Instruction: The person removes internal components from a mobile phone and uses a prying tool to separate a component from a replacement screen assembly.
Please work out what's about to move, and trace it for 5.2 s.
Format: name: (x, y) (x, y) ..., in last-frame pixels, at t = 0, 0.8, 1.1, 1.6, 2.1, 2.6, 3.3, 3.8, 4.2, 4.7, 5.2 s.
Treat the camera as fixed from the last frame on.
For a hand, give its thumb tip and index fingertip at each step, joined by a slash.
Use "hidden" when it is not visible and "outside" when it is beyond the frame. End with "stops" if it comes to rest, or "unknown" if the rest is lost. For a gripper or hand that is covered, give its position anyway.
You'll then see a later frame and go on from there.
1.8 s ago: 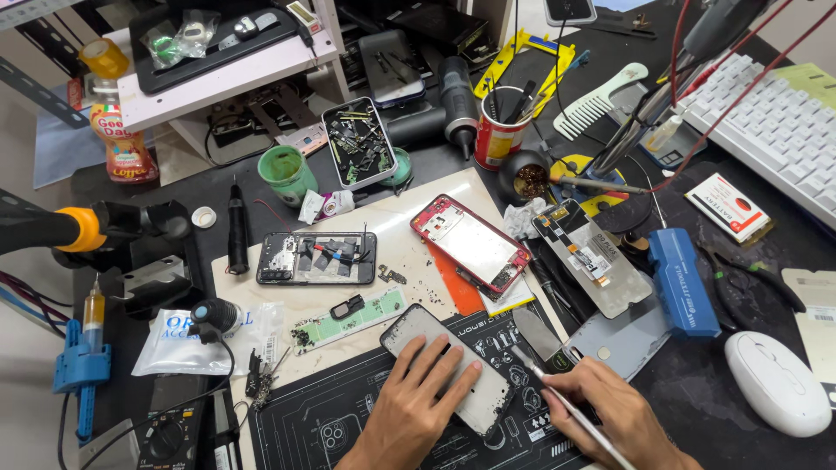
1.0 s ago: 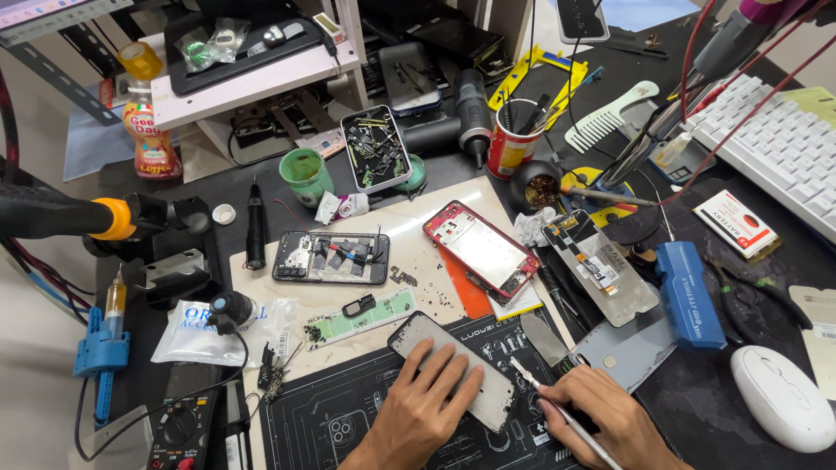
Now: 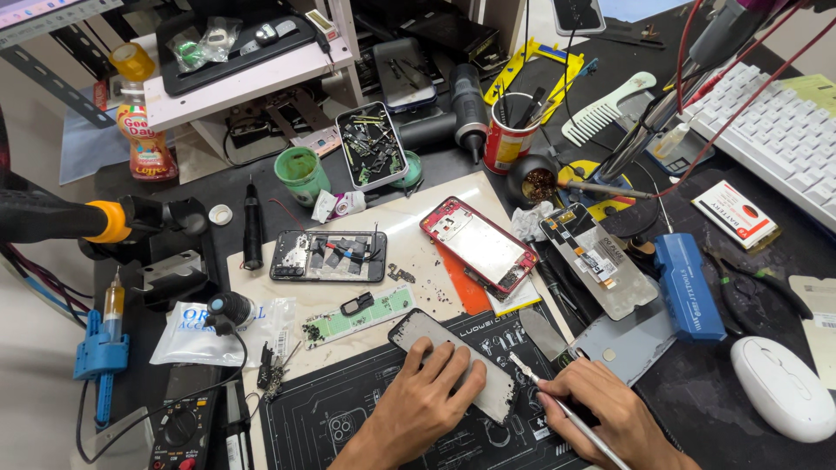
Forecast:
silver prying knife: (567, 411) (575, 426) (570, 434) (572, 435) (571, 435) (570, 434) (574, 437) (568, 431) (570, 434) (559, 429) (559, 428)
right hand: (547, 399)/(550, 387) (547, 411)/(545, 392) (536, 415)/(537, 397) (534, 417)/(541, 404) (528, 413)/(532, 400) (531, 416)/(535, 400) (531, 413)/(534, 396) (528, 407)/(532, 394) (525, 408)/(529, 395) (519, 405)/(524, 391) (515, 404)/(522, 391)

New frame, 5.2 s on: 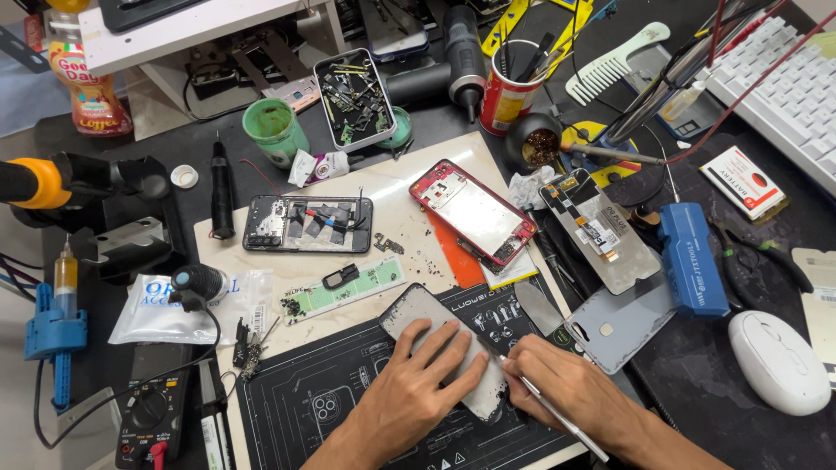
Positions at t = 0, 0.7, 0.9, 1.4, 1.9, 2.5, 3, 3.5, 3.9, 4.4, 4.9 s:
silver prying knife: (554, 409) (546, 401) (552, 404) (547, 406) (551, 406) (570, 386) (566, 398) stops
right hand: (509, 384)/(517, 372) (507, 382)/(511, 366) (502, 379)/(513, 365) (502, 384)/(509, 368) (500, 376)/(508, 365) (519, 362)/(520, 345) (510, 373)/(516, 360) stops

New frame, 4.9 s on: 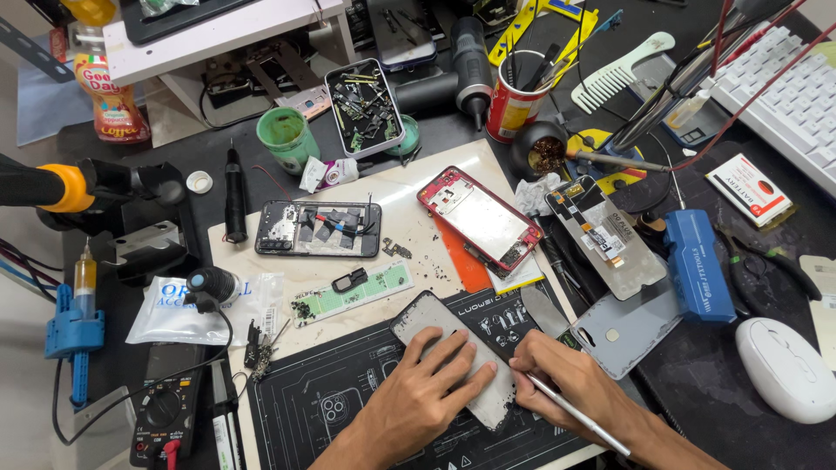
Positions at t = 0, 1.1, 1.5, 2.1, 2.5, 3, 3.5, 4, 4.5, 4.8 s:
silver prying knife: (570, 409) (567, 405) (556, 400) (561, 401) (548, 395) (563, 402) (558, 410) stops
right hand: (514, 381)/(524, 368) (514, 381)/(521, 366) (505, 376)/(512, 357) (507, 376)/(515, 360) (505, 372)/(510, 353) (508, 375)/(506, 362) (510, 386)/(517, 372) stops

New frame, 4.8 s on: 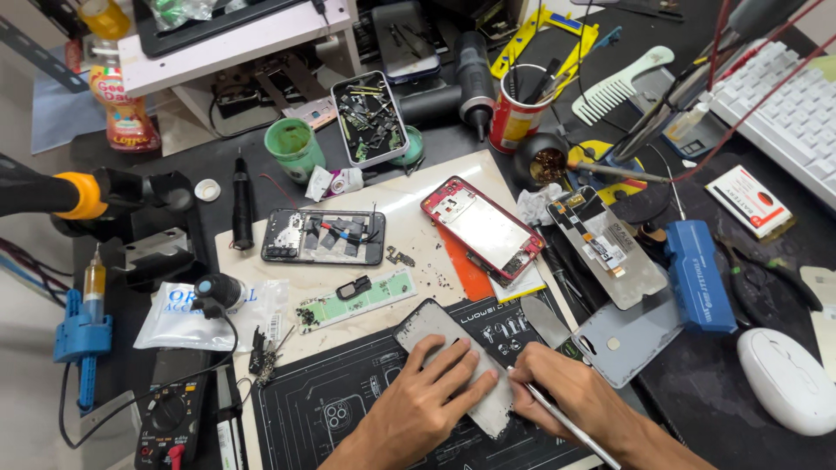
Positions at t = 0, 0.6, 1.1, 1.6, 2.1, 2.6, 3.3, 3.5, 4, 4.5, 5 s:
grey phone screen panel: (456, 368) (456, 367) (457, 366) (455, 365) (455, 365) (456, 368) (457, 366) (461, 367) (465, 372) (471, 377) (472, 378)
silver prying knife: (563, 419) (560, 414) (555, 412) (551, 409) (551, 408) (546, 406) (550, 405) (551, 406) (551, 410) stops
left hand: (468, 396)/(490, 369) (469, 397)/(491, 370) (469, 395)/(490, 369) (466, 390)/(488, 369) (472, 393)/(488, 370) (468, 394)/(487, 367) (464, 383)/(472, 365) (455, 377)/(467, 358) (455, 374)/(465, 353) (454, 379)/(468, 357) (453, 382)/(466, 358)

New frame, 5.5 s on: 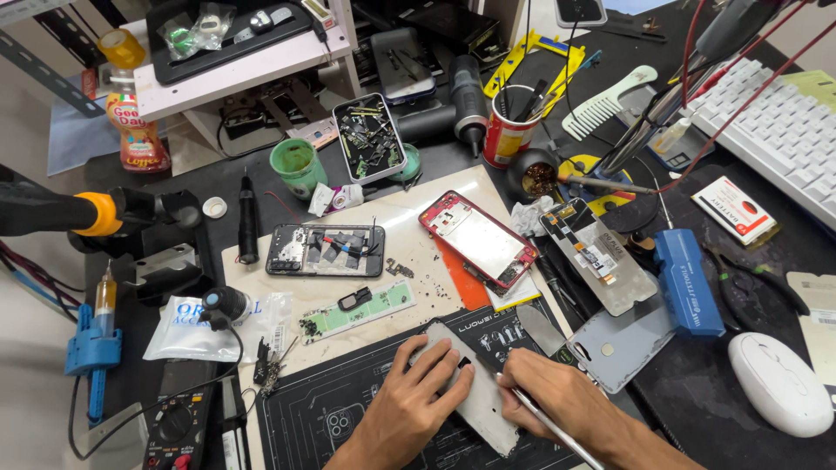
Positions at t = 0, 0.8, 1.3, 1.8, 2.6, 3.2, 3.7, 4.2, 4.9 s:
grey phone screen panel: (469, 389) (475, 389) (489, 391) (488, 395) (487, 391) (484, 393) (485, 394) (483, 395) (478, 395)
silver prying knife: (547, 422) (554, 408) (560, 386) (537, 383) (587, 353) (573, 397) (550, 401) (550, 401) (539, 416)
left hand: (452, 392)/(465, 370) (451, 394)/(464, 367) (465, 403)/(484, 380) (464, 408)/(480, 382) (462, 401)/(478, 375) stops
right hand: (504, 401)/(511, 386) (509, 382)/(512, 367) (496, 373)/(499, 361) (500, 371)/(509, 364) (550, 320)/(545, 311) (532, 359)/(521, 346) (521, 385)/(522, 378) (518, 379)/(525, 374) (513, 402)/(511, 387)

